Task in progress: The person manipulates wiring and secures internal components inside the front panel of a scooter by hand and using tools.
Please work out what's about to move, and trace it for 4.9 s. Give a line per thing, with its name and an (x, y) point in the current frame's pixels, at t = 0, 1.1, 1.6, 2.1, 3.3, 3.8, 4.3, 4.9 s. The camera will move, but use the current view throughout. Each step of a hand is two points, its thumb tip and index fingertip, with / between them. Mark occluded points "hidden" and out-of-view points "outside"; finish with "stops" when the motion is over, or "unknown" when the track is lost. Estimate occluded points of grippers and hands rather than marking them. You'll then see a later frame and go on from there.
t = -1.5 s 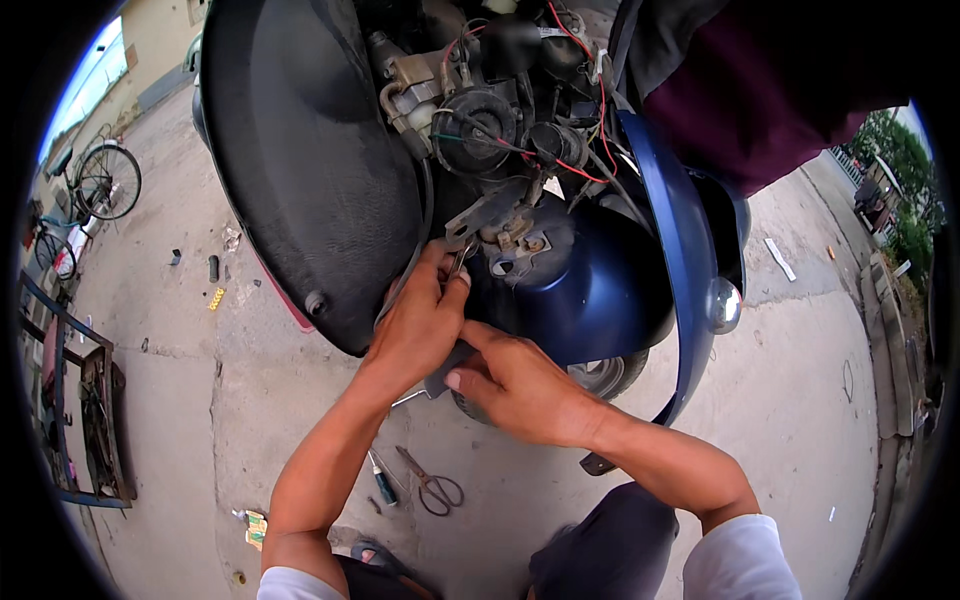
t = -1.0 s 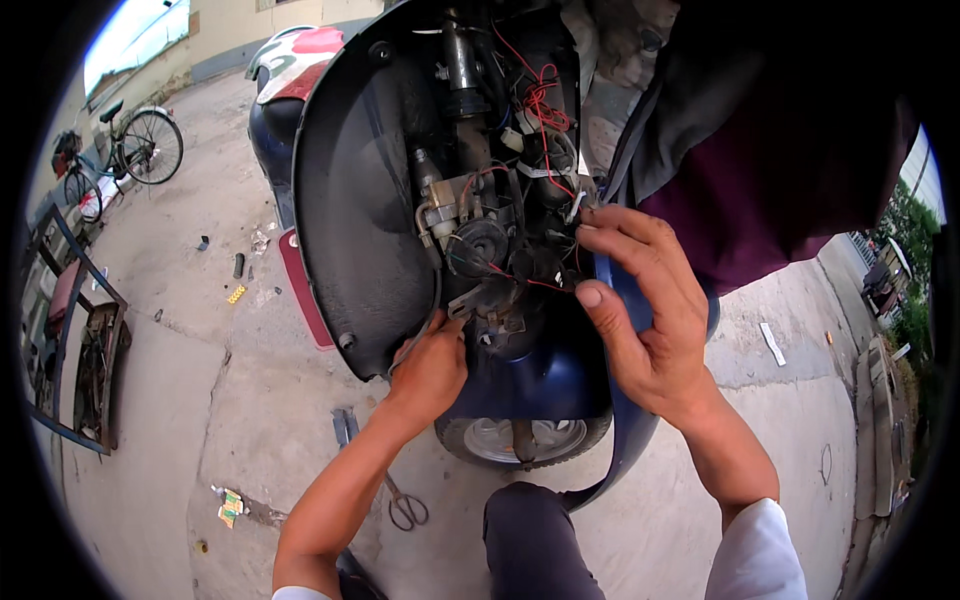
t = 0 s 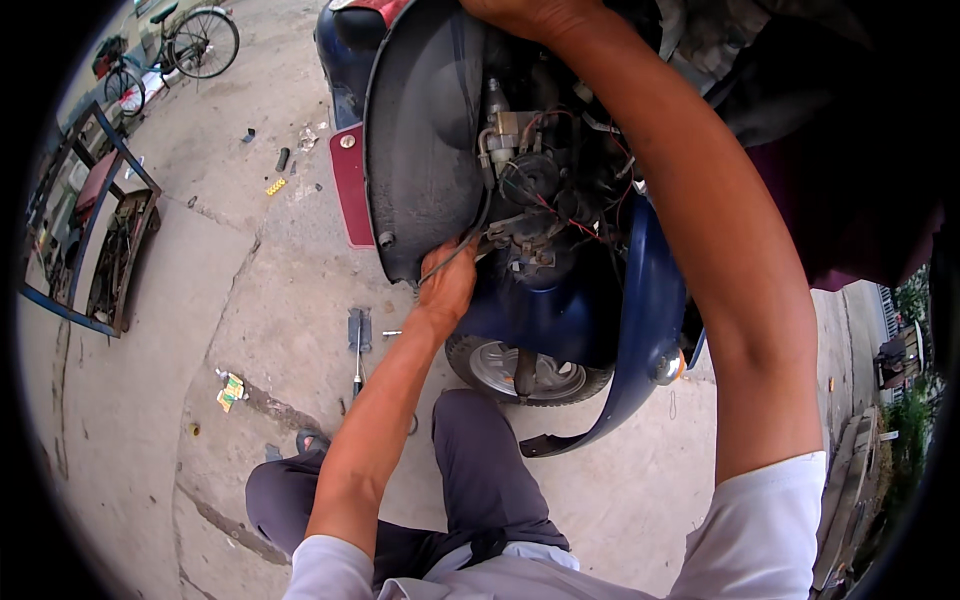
silver open-ended wrench: (482, 252) hidden hidden (501, 308) (473, 361) (475, 358) (504, 311) hidden
left hand: (468, 253)/(475, 232) (473, 271)/(488, 250) (470, 245)/(472, 225) (496, 313)/(485, 301) (476, 328)/(474, 341) (492, 327)/(478, 348) (488, 330)/(496, 301) (475, 265)/(483, 251)

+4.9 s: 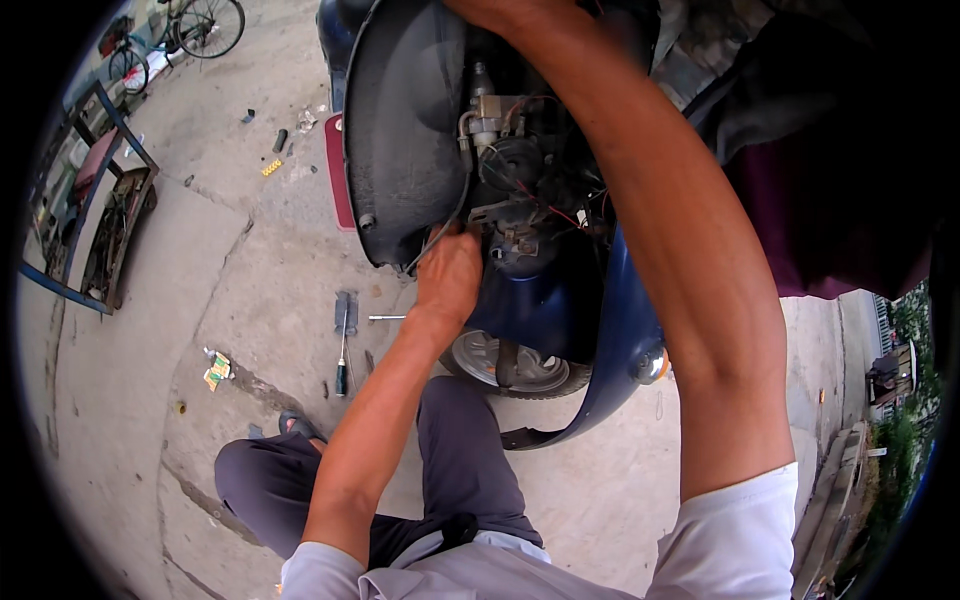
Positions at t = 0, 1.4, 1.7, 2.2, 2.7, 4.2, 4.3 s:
silver open-ended wrench: hidden hidden (468, 303) (506, 270) (457, 345) (453, 255) (455, 255)
left hand: (460, 250)/(470, 236) (455, 242)/(457, 224) (463, 307)/(470, 293) (487, 186)/(478, 130) outside outside outside
right hand: outside outside (471, 68)/(473, 30) (508, 306)/(481, 293) (462, 342)/(449, 326) (472, 247)/(462, 237) (470, 244)/(460, 236)

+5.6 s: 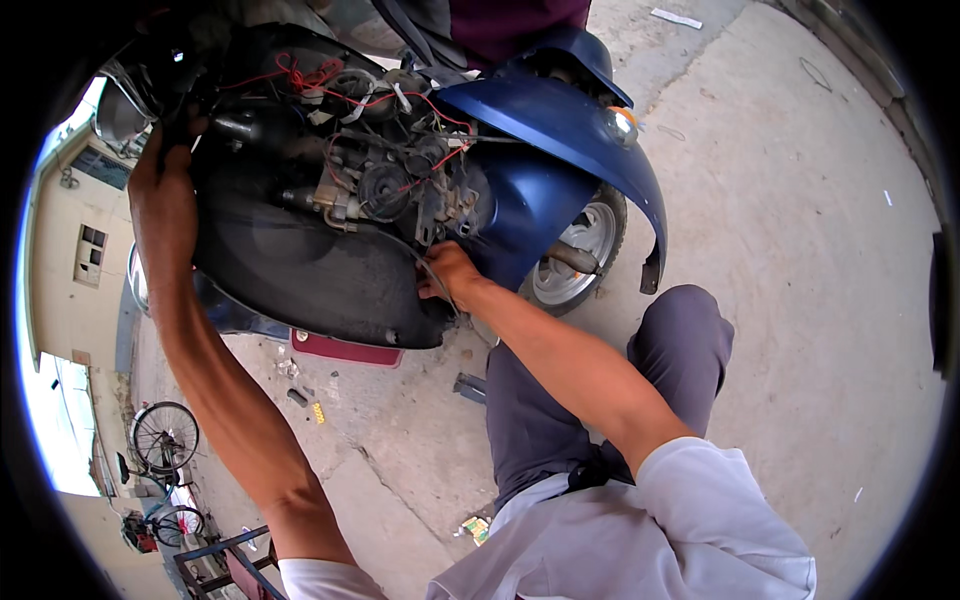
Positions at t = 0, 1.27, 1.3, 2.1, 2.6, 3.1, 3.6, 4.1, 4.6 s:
silver open-ended wrench: hidden (459, 275) (457, 277) (461, 266) (476, 244) hidden hidden hidden hidden
left hand: (173, 146)/(183, 113) (181, 133)/(185, 119) (181, 133)/(185, 119) (191, 132)/(202, 115) (194, 130)/(205, 113) (192, 123)/(201, 110) (193, 123)/(200, 109) (188, 134)/(201, 112) (186, 137)/(199, 113)
right hand: (417, 262)/(413, 273) (446, 255)/(440, 262) (446, 254)/(441, 262) (446, 257)/(453, 267) (458, 240)/(464, 247) (469, 228)/(481, 224) (473, 207)/(482, 208) (466, 245)/(467, 254) (457, 259)/(455, 264)

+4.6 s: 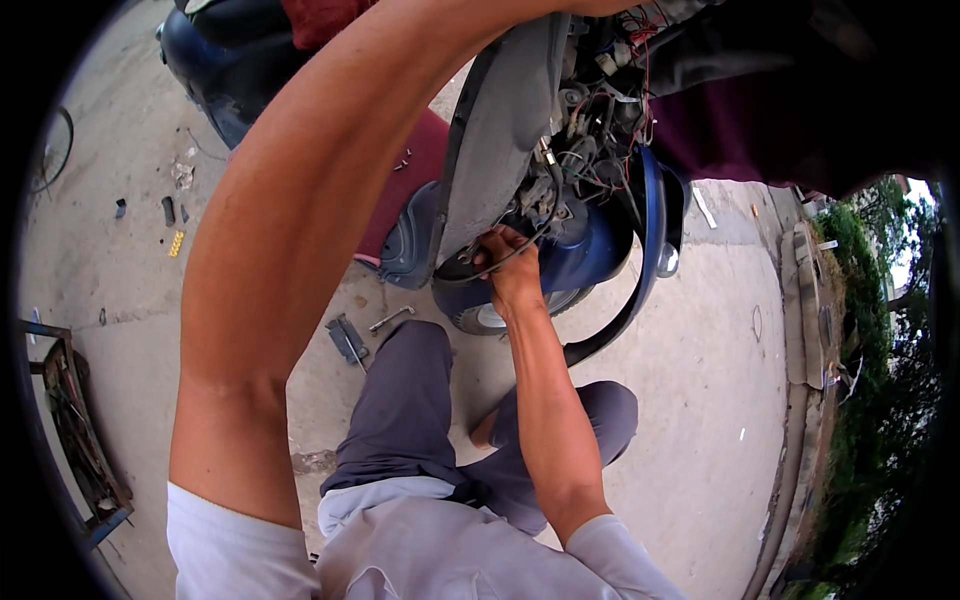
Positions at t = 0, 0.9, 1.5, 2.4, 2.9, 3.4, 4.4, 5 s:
right hand: (484, 233)/(480, 236) (469, 220)/(460, 211) (505, 225)/(495, 235) (501, 226)/(485, 238) (470, 223)/(457, 230) (516, 233)/(503, 237) (471, 232)/(457, 229) (437, 219)/(428, 219)

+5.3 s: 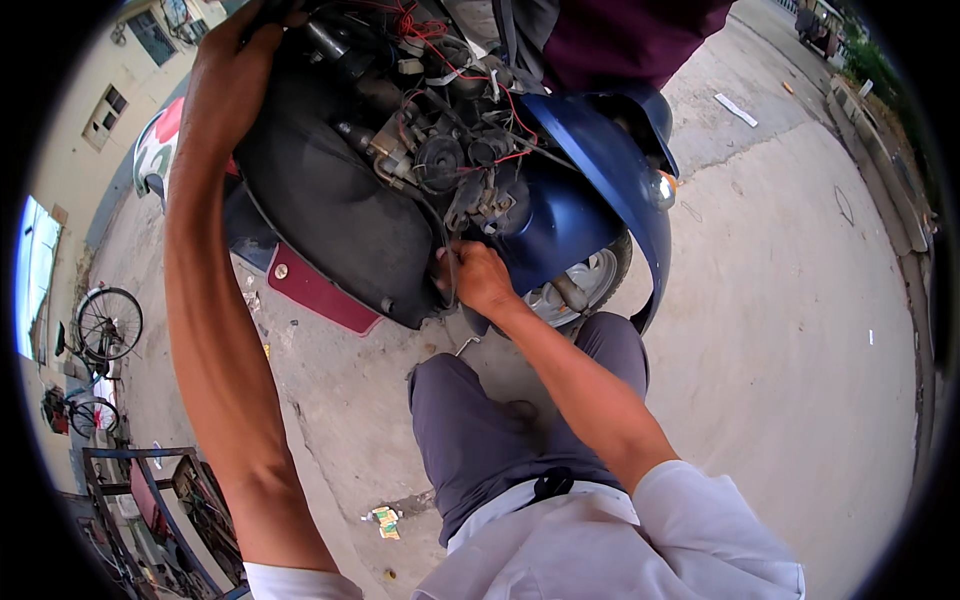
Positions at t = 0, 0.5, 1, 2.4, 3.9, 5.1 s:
silver open-ended wrench: hidden (463, 269) (478, 254) (453, 260) (498, 234) (483, 243)
left hand: (263, 28)/outside (271, 33)/(290, 10) (291, 11)/(295, 9) (274, 23)/(276, 2) (282, 18)/(299, 1) (292, 10)/outside
right hand: (443, 252)/(442, 265) (465, 248)/(455, 258) (482, 237)/(470, 242) (446, 247)/(437, 258) (492, 234)/(480, 241) (479, 253)/(480, 259)

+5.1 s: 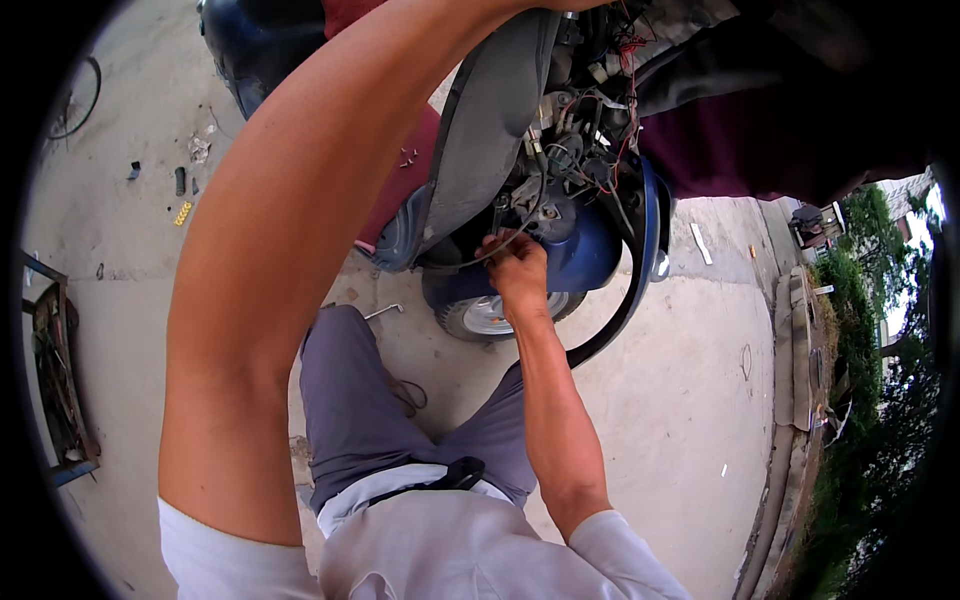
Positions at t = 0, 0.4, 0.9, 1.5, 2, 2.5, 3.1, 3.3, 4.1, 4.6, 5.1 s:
silver open-ended wrench: (497, 229) (477, 232) (459, 235) (476, 249) (538, 220) (506, 151) (531, 207) (517, 270) (475, 222) (462, 217) (459, 211)
left hand: outside (615, 9)/outside (465, 235)/(453, 199) (450, 216)/(445, 214) (457, 228)/(449, 221) (459, 231)/(455, 221) (454, 225)/(449, 223) (458, 223)/(448, 226) (456, 222)/(446, 222) stops
right hand: (489, 236)/(485, 241) (469, 244)/(471, 239) (452, 256)/(461, 246) (477, 256)/(471, 242) (529, 224)/(532, 221) (517, 154)/(521, 155) (528, 222)/(528, 213) (516, 268)/(497, 271) (481, 223)/(470, 230) (458, 215)/(448, 227) (446, 212)/(439, 229)

